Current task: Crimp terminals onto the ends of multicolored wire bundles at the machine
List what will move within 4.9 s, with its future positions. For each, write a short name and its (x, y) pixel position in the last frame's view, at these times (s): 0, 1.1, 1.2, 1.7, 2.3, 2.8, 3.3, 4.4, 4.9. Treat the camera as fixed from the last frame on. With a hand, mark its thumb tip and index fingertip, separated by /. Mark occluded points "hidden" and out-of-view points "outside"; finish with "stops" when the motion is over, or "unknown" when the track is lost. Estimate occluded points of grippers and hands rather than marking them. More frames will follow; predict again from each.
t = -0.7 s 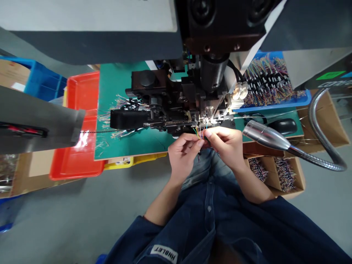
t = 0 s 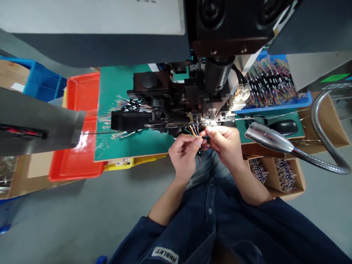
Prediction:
right hand: (206, 126)/(200, 136) (205, 131)/(198, 134) (205, 131)/(198, 135) (205, 134)/(200, 131) (208, 125)/(201, 137) (205, 127)/(198, 135) (205, 131)/(199, 135) (206, 127)/(199, 136) (206, 127)/(202, 138)

